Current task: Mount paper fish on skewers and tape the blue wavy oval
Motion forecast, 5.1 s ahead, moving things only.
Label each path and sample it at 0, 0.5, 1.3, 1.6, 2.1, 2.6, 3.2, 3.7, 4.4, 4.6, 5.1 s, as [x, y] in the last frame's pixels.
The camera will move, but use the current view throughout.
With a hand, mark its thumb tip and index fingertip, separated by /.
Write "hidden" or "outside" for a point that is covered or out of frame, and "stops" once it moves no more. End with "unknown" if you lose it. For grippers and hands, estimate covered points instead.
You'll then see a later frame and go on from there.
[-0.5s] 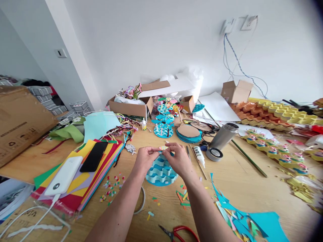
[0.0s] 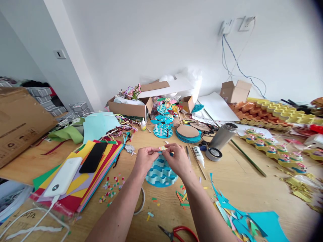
blue paper oval with wavy strips: [161, 171] [160, 171] [160, 172] [160, 172] [161, 174] [162, 177] [153, 153] [164, 158] [168, 173] stops
left hand: [160, 154]/[162, 150] [161, 154]/[162, 151] [158, 154]/[161, 150] [160, 155]/[162, 152] [161, 157]/[161, 152] [160, 159]/[162, 154] [142, 141]/[140, 139] [134, 136]/[135, 135] [139, 140]/[137, 137] [141, 141]/[140, 139] [145, 172]/[146, 172]
right hand: [164, 150]/[164, 157] [164, 151]/[164, 156] [162, 150]/[165, 155] [161, 152]/[165, 153] [162, 155]/[162, 153] [164, 157]/[162, 154] [168, 147]/[165, 149] [173, 151]/[173, 154] [183, 169]/[183, 171] [183, 168]/[184, 171] [181, 161]/[185, 166]

